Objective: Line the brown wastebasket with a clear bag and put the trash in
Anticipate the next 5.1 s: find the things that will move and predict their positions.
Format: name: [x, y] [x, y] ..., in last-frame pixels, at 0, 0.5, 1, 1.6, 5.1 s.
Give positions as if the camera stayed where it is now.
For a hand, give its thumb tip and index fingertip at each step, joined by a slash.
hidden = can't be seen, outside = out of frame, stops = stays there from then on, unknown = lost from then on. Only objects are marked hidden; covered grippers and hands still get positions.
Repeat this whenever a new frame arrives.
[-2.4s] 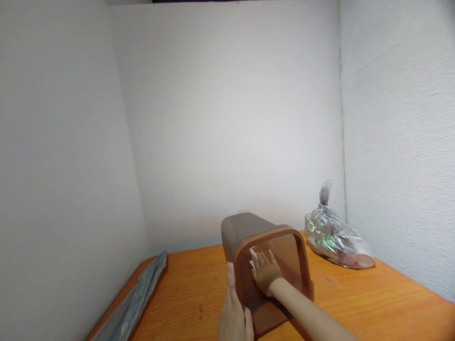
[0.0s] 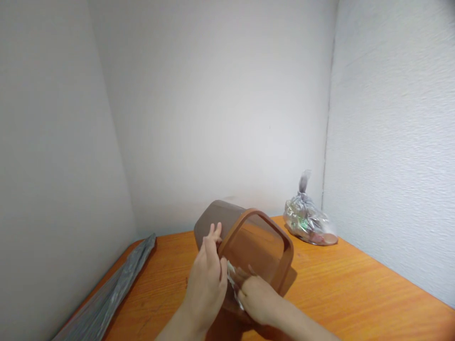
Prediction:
brown wastebasket: [245, 258] [245, 254] [244, 256] [233, 230] [223, 225]
clear plastic liner bag: [112, 292] [112, 292] [112, 292] [112, 292] [189, 184]
white wipe: [234, 282] [252, 271] [269, 262] [269, 203] [259, 254]
left hand: [216, 259]/[222, 230] [221, 255]/[241, 221] [221, 243]/[237, 216] [200, 213]/[197, 196] [159, 184]/[175, 184]

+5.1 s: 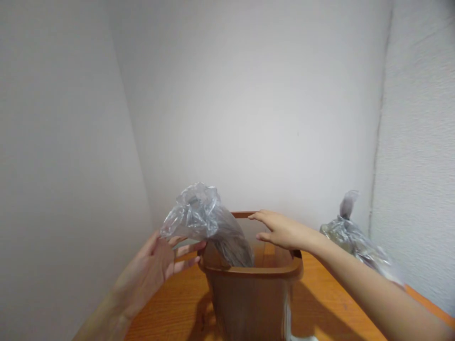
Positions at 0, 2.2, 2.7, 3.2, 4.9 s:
clear plastic liner bag: [208, 220] [243, 252] [240, 240] [239, 233] [253, 255]
left hand: [174, 225]/[193, 219] [187, 233]/[196, 222] unknown
right hand: [257, 235]/[244, 219] [294, 197]/[294, 202] unknown

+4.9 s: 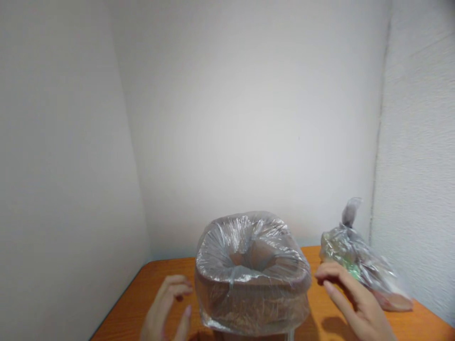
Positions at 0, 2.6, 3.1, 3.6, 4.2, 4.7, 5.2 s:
clear plastic liner bag: [252, 265] [256, 286] [255, 291] [260, 292] [258, 285] [260, 285] [256, 286]
left hand: [186, 285]/[188, 280] [220, 271]/[225, 261] [223, 272]/[228, 266] [221, 271]/[224, 274] [217, 268]/[220, 272] [215, 268]/[218, 261] [210, 262]/[212, 260]

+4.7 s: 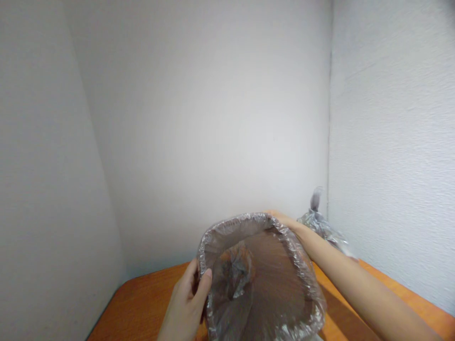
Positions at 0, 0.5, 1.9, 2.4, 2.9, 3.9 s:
brown wastebasket: [257, 282] [254, 284] [247, 291] [244, 290] [245, 286] [252, 295]
clear plastic liner bag: [257, 275] [254, 277] [247, 286] [244, 285] [246, 281] [251, 284]
left hand: [215, 268]/[215, 261] [209, 263]/[208, 262] [210, 265]/[212, 263] [210, 264]/[212, 261] [206, 261]/[206, 267] [202, 250]/[204, 252]
right hand: [255, 212]/[259, 219] [269, 232]/[264, 233] unknown

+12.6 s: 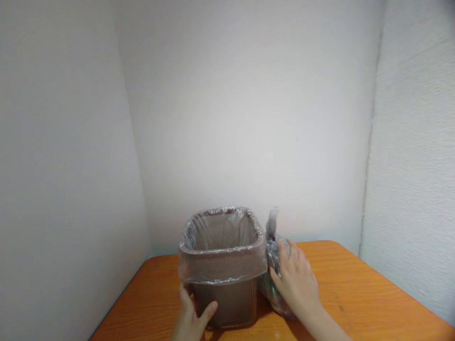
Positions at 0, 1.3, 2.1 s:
clear plastic liner bag: [223, 244] [218, 232] [218, 226]
left hand: [209, 297]/[190, 278] [190, 266]/[183, 264] [189, 258]/[189, 257]
right hand: [277, 264]/[277, 245] [253, 214]/[254, 217] [240, 195]/[246, 202]

